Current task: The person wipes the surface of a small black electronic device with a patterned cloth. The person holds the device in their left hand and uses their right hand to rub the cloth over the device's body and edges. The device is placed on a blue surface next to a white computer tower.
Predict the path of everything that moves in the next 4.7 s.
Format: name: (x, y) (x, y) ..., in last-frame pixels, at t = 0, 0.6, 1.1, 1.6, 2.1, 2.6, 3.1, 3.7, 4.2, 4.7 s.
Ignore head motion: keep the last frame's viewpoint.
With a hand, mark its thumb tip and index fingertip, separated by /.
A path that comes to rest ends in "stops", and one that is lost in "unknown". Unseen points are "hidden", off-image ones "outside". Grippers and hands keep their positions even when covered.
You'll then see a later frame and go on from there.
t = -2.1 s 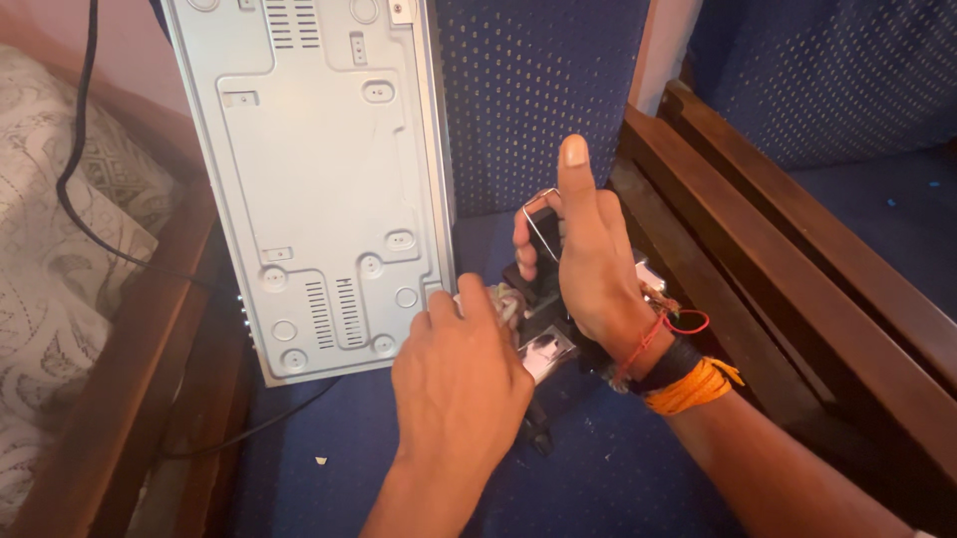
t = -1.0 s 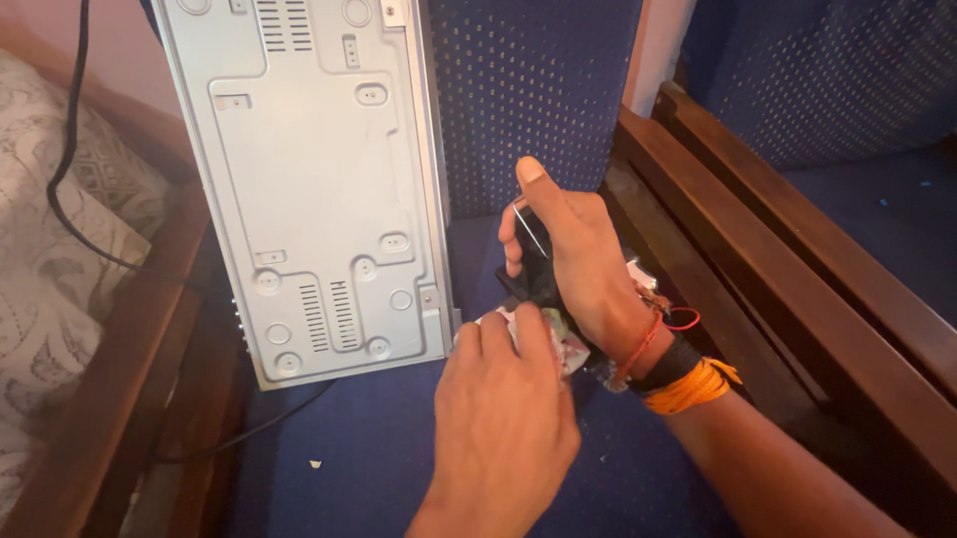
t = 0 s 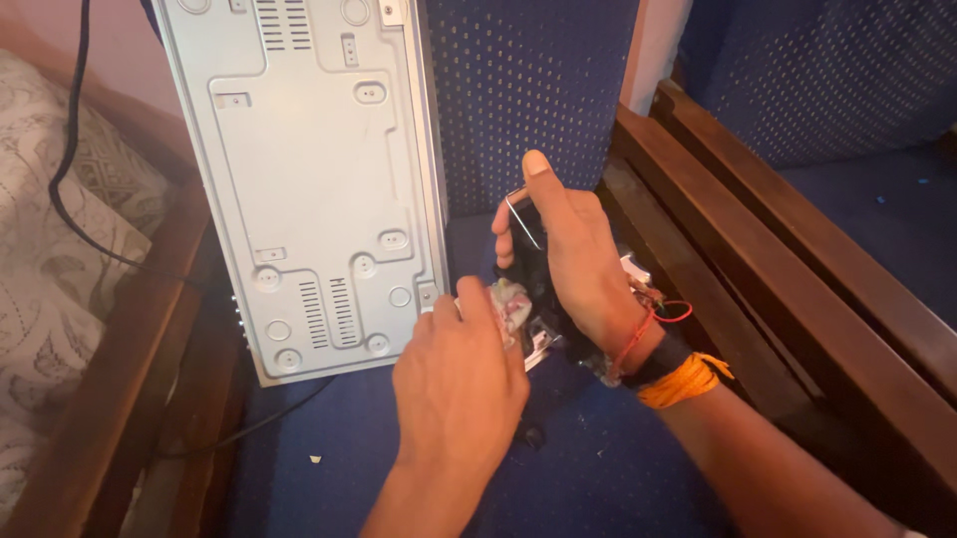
small black electronic device: (541, 299) (537, 275) (558, 323) (539, 324) (527, 317) (526, 302) (513, 290) (504, 295) (538, 310) (552, 313)
patterned cloth: (508, 311) (537, 320) (518, 304) (510, 288) (588, 276) (566, 246) (547, 275) (540, 276) (571, 257) (590, 244)
left hand: (507, 337)/(475, 315) (537, 365)/(509, 322) (505, 257)/(513, 243) (391, 191)/(533, 193) (532, 239)/(515, 180) (511, 229)/(515, 186) (470, 205)/(503, 191) (463, 207)/(506, 196) (520, 235)/(532, 203) (520, 229)/(541, 217)
right hand: (537, 158)/(505, 229) (533, 164)/(502, 229) (534, 176)/(541, 176) (539, 300)/(504, 254) (591, 221)/(587, 183) (563, 208)/(571, 166) (548, 240)/(563, 211) (539, 255)/(548, 225) (553, 196)/(544, 175) (550, 198)/(527, 178)

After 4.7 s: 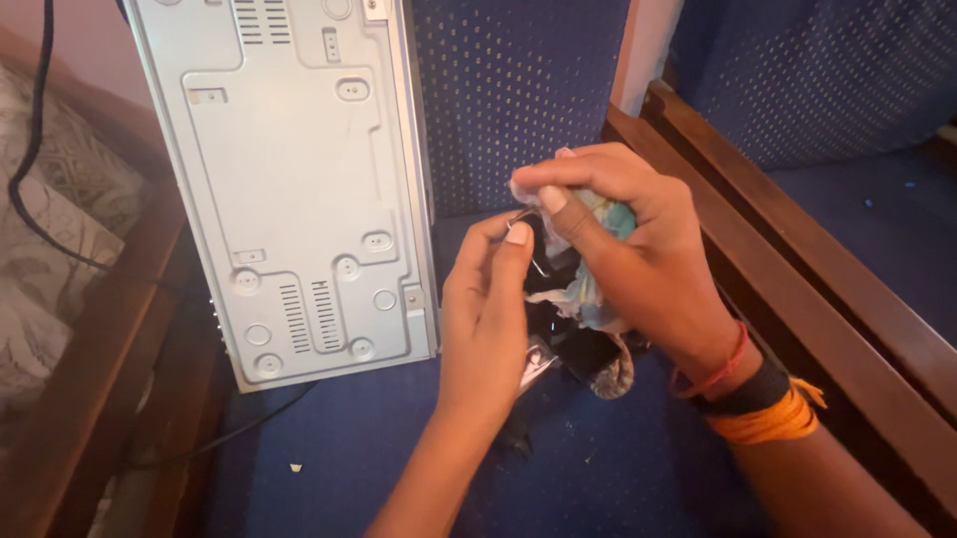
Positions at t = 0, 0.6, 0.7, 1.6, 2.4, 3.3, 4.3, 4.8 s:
small black electronic device: (550, 317) (540, 312) (539, 314) (538, 313) (537, 303) (533, 303) (545, 307) (565, 307)
patterned cloth: (591, 247) (585, 282) (588, 287) (572, 256) (580, 302) (580, 293) (605, 230) (503, 292)
left hand: (518, 231)/(540, 218) (496, 226)/(536, 256) (495, 232)/(541, 258) (506, 226)/(536, 232) (500, 223)/(535, 238) (493, 227)/(527, 235) (502, 242)/(486, 184) (462, 243)/(473, 215)
right hand: (549, 199)/(526, 178) (553, 212)/(524, 207) (551, 213)/(519, 207) (564, 193)/(549, 183) (570, 202)/(550, 203) (551, 230)/(539, 225) (610, 182)/(607, 165) (554, 185)/(514, 186)

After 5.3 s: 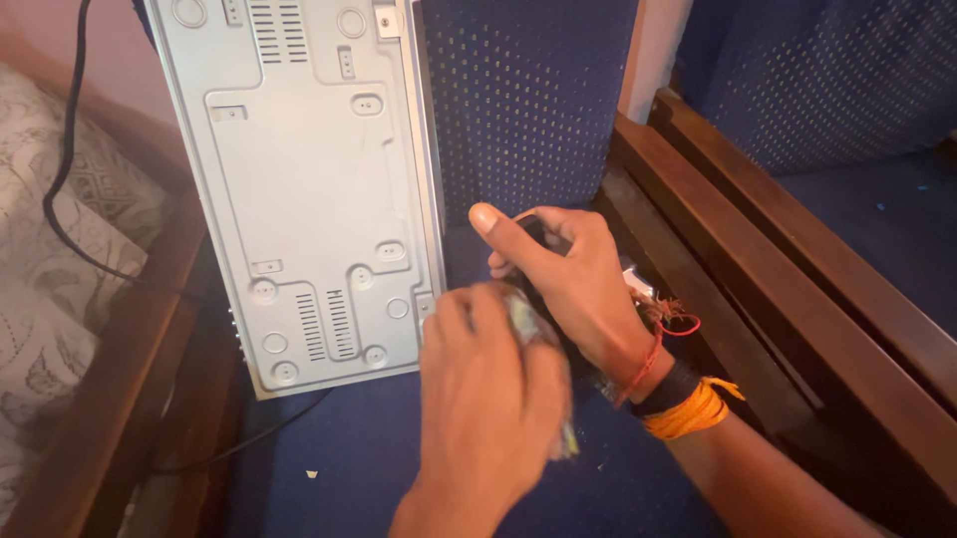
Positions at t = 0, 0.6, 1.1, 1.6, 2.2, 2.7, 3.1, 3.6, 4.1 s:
small black electronic device: (556, 317) (539, 301) (543, 303) (538, 304) (585, 306) (547, 298) (526, 271) (541, 276) (541, 276)
patterned cloth: (532, 336) (542, 350) (551, 345) (576, 367) (516, 348) (490, 341) (476, 368) (477, 414) (479, 422)
left hand: (537, 346)/(505, 309) (522, 346)/(498, 294) (525, 336)/(491, 325) (569, 381)/(532, 338) (480, 325)/(467, 313) (463, 322)/(476, 312) (450, 348)/(430, 303) (452, 414)/(424, 383) (447, 413)/(439, 377)
right hand: (485, 216)/(501, 264) (507, 197)/(520, 270) (518, 198)/(529, 268) (524, 198)/(531, 266) (582, 145)/(579, 186) (549, 226)/(550, 207) (555, 290)/(543, 269) (550, 408)/(545, 360) (554, 429)/(547, 360)

